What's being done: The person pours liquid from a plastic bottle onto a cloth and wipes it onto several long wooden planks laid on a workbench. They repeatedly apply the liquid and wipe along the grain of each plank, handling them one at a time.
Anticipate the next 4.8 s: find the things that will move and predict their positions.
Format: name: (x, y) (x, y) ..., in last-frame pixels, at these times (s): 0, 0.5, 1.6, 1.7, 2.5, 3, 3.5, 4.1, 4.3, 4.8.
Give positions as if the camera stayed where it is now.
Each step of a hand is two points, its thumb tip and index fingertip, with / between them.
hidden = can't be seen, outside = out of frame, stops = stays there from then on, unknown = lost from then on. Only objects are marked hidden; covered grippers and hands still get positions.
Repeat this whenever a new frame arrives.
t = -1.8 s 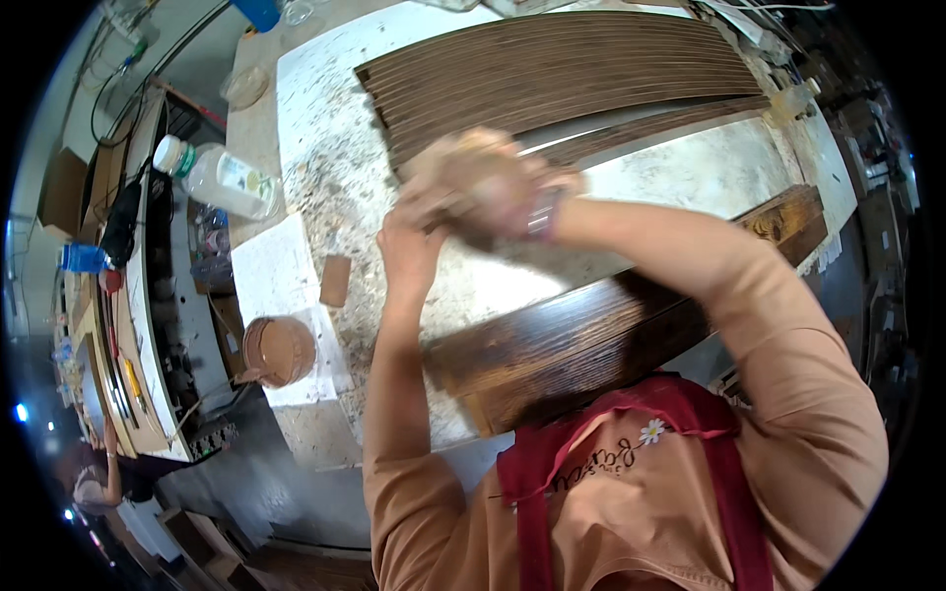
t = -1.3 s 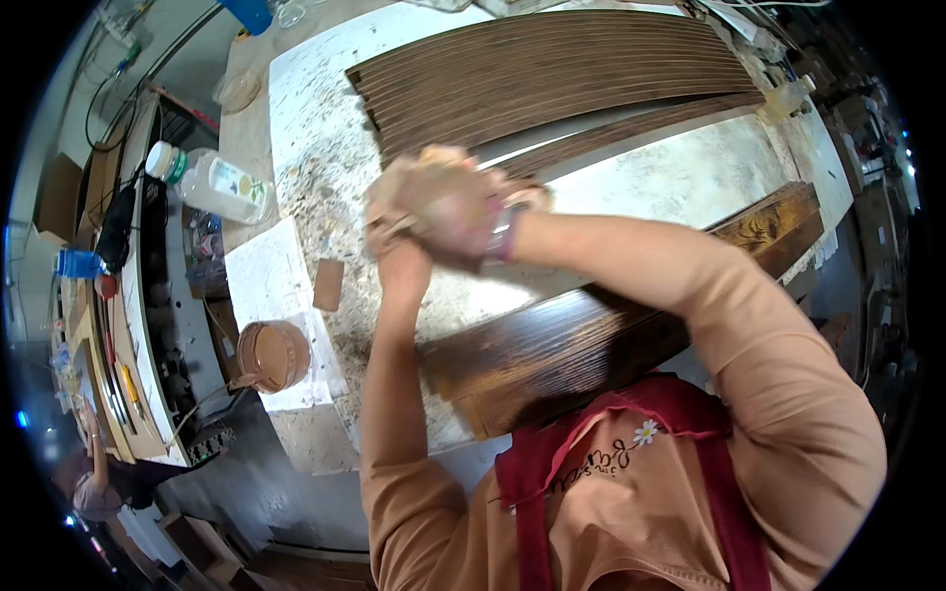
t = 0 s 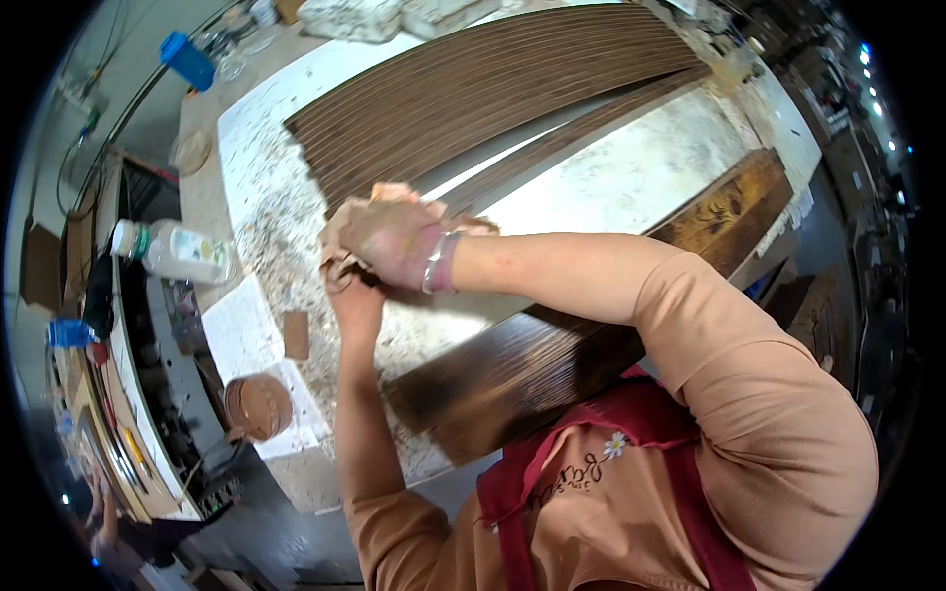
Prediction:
peach stained cloth: (349, 236) (471, 155) (634, 83) (641, 81) (660, 90) (599, 110) (553, 129) (623, 93) (663, 67) (659, 86)
small bunch of wooden planks: (540, 152) (560, 139) (568, 140) (567, 141) (578, 156) (562, 168) (589, 140) (570, 161) (604, 146) (619, 139)
left hand: (395, 268)/(373, 251) (379, 282)/(353, 268) (503, 203)/(473, 186) (505, 202)/(476, 185) (502, 219)/(491, 201) (494, 224)/(488, 205) (498, 222)/(481, 200) (479, 246)/(453, 216) (549, 218)/(522, 160) (604, 166)/(583, 153)
right hand: (382, 237)/(375, 237) (498, 160)/(493, 153) (616, 93)/(607, 99) (624, 84)/(615, 91) (651, 83)/(643, 95) (601, 111)/(584, 113) (582, 116)/(569, 118) (630, 102)/(615, 97) (674, 76)/(657, 75) (666, 89)/(654, 85)

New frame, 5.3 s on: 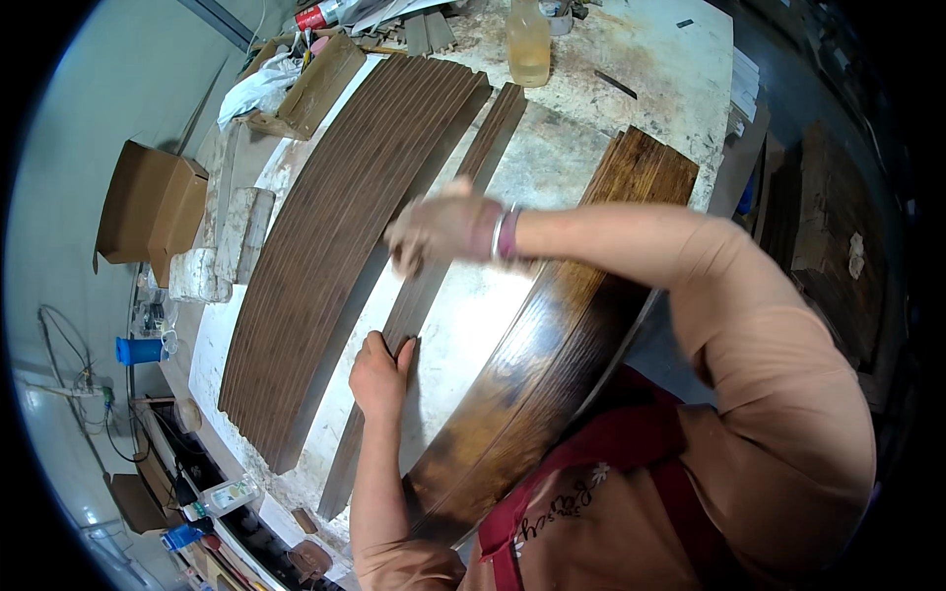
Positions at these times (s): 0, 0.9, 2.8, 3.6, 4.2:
peach stained cloth: (411, 236) (469, 123) (459, 176) (458, 174) (500, 118)
small bunch of wooden planks: (415, 293) (422, 276) (421, 273) (430, 271) (433, 249)
left hand: (410, 342)/(382, 350) (410, 338)/(376, 342) (403, 341)/(371, 340) (407, 341)/(372, 345) (406, 337)/(372, 333)
right hand: (433, 221)/(420, 219) (460, 125)/(448, 138) (448, 195)/(446, 196) (462, 169)/(457, 171) (481, 146)/(465, 156)

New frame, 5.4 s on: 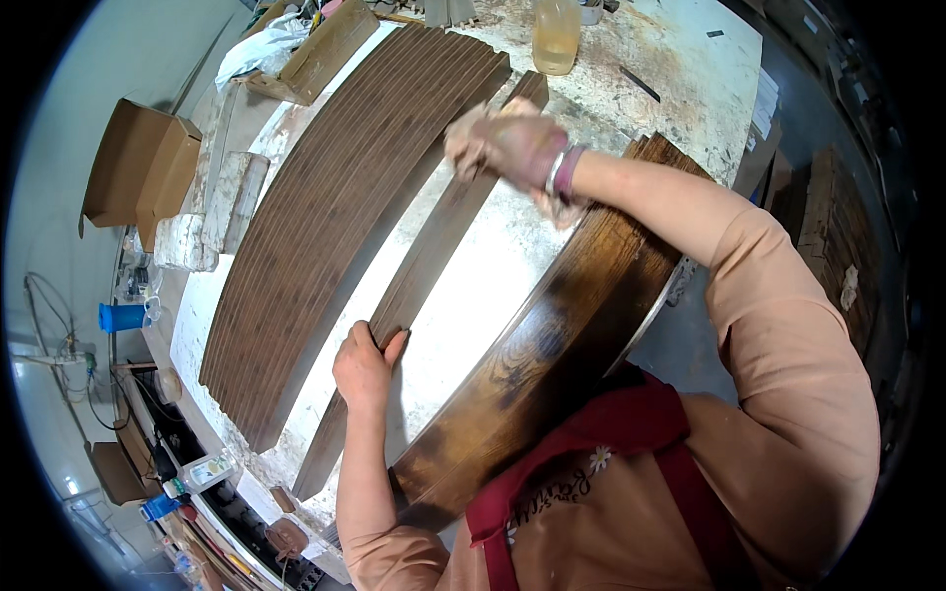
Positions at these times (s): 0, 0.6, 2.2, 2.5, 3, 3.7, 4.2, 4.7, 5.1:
peach stained cloth: (473, 139) (477, 151) (434, 205) (584, 106) (519, 78) (479, 115) (494, 101) (559, 114) (528, 127)
small bunch of wooden planks: (421, 269) (425, 267) (414, 286) (427, 260) (449, 228) (435, 245) (438, 254) (449, 246) (444, 253)
left hand: (404, 333)/(369, 337) (405, 332)/(373, 337) (403, 339)/(369, 341) (405, 344)/(366, 333) (445, 263)/(412, 260) (430, 286)/(400, 283) (434, 291)/(406, 293) (445, 286)/(413, 288) (440, 293)/(411, 296)
right hand: (488, 150)/(488, 150) (502, 155)/(493, 148) (453, 198)/(444, 188) (572, 83)/(548, 61) (521, 88)/(513, 81) (493, 127)/(478, 120) (506, 112)/(499, 91) (535, 78)/(542, 69) (499, 94)/(502, 92)

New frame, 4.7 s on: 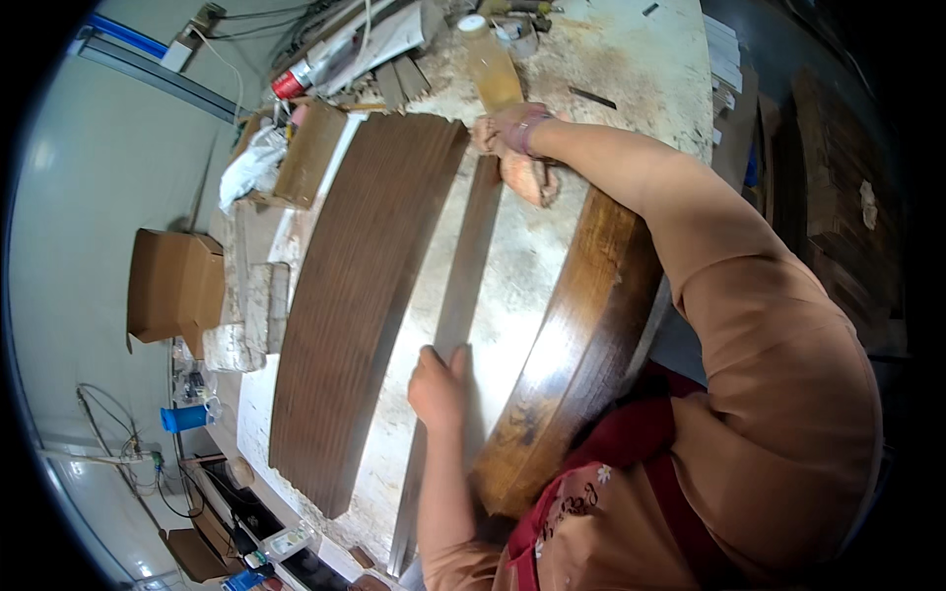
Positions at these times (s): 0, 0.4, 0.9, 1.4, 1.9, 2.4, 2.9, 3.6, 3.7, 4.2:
peach stained cloth: (517, 163) (495, 183) (482, 178) (494, 163) (524, 154) (478, 172) (506, 176) (448, 204) (452, 187) (437, 224)
small bunch of wooden planks: (454, 318) (452, 324) (447, 327) (447, 321) (443, 319) (439, 330) (448, 327) (442, 339) stops
left hand: (460, 353)/(433, 362) (457, 360)/(433, 369) (459, 350)/(433, 359) (455, 348)/(429, 358) (455, 348)/(429, 358) (451, 346)/(428, 357) (430, 340)/(430, 343) (434, 335)/(435, 349) stops
right hand: (483, 138)/(488, 126) (458, 165)/(462, 159) (471, 160)/(478, 144) (469, 149)/(478, 142) (492, 127)/(502, 126) (461, 151)/(474, 140) (485, 166)/(499, 143) (459, 194)/(458, 192) (462, 189)/(462, 190) (456, 216)/(451, 217)

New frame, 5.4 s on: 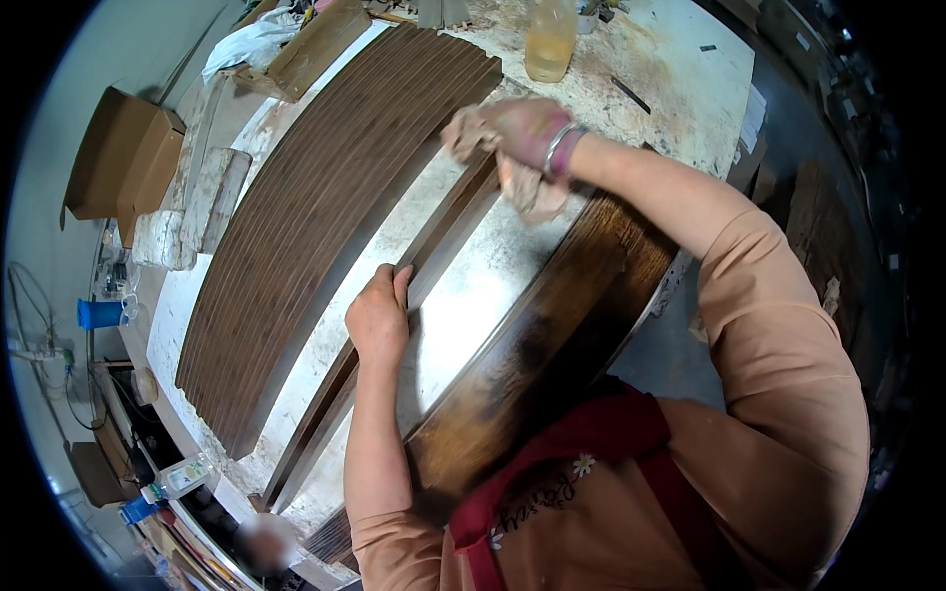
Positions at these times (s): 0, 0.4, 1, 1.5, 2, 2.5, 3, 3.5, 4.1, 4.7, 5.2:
peach stained cloth: (495, 155) (529, 136) (459, 137) (586, 98) (630, 79) (609, 91) (650, 104) (668, 103) (644, 117) (685, 124) (479, 160)
small bunch of wooden planks: (411, 275) (372, 350) (410, 274) (414, 275) (415, 273) (534, 161) (534, 161) (534, 161) (534, 161) (534, 161) (405, 279)
plastic bottle of yellow liquid: (550, 38) (550, 38) (550, 38) (550, 38) (550, 38) (550, 38) (507, 38) (594, 65) (589, 68) (557, 30) (557, 30)
left hand: (406, 270)/(392, 281) (423, 256)/(411, 272) (405, 273)/(391, 282) (399, 269)/(387, 273) (403, 258)/(381, 238) (575, 52)/(570, 57) (522, 46)/(470, 21) (561, 64)/(590, 30) (553, 68)/(583, 36) (545, 40)/(500, 9) (406, 324)/(357, 288)
right hand: (481, 152)/(470, 146) (517, 122)/(511, 107) (479, 140)/(476, 132) (587, 67)/(588, 56) (677, 52)/(648, 41) (645, 87)/(609, 78) (663, 90)/(645, 85) (686, 93)/(663, 86) (673, 95)/(642, 92) (708, 107)/(684, 103) (471, 130)/(466, 132)

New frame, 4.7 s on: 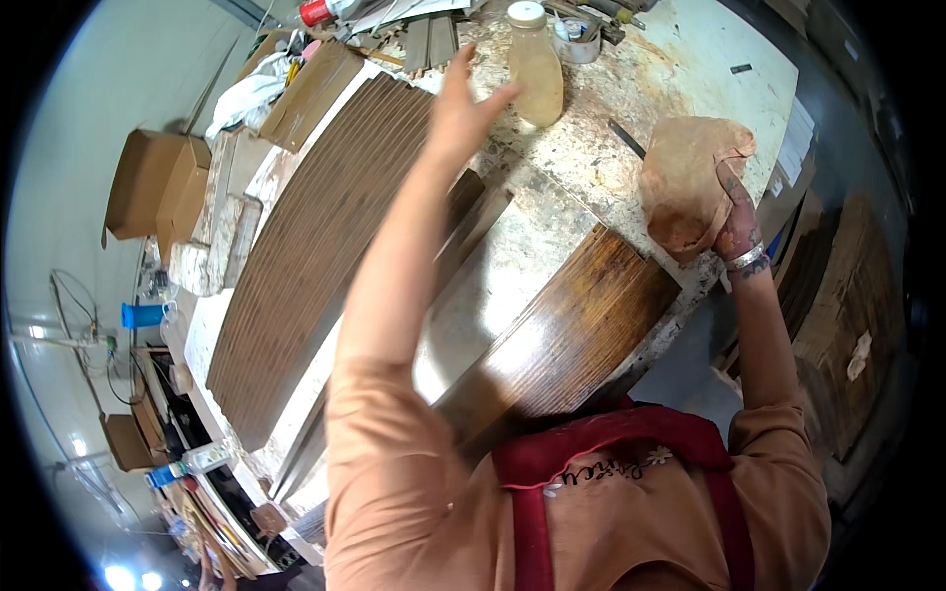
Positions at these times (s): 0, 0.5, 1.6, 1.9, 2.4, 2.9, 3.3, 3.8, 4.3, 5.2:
peach stained cloth: (690, 180) (425, 249) (405, 251) (421, 217) (380, 282) (500, 140) (332, 392) (489, 251) (600, 288) (745, 331)
small bunch of wooden planks: (451, 251) (373, 341) (370, 343) (372, 345) (365, 358) (340, 400) (338, 406) (337, 376) (369, 355) (493, 444)
left hand: (509, 93)/(464, 55) (380, 373)/(340, 340) (390, 378)/(347, 348) (390, 377)/(350, 352) (389, 380)/(353, 357) (362, 403)/(322, 374) (350, 411)/(335, 399) (325, 389)/(316, 374) (372, 404)/(333, 368) (411, 529)/(380, 495)
right hand: (719, 162)/(693, 152) (413, 222)/(415, 217) (409, 244)/(412, 242) (424, 220)/(435, 215) (387, 263)/(393, 247) (502, 116)/(476, 86) (324, 407)/(334, 397) (485, 214)/(470, 171) (636, 228)/(624, 196) (820, 341)/(856, 249)

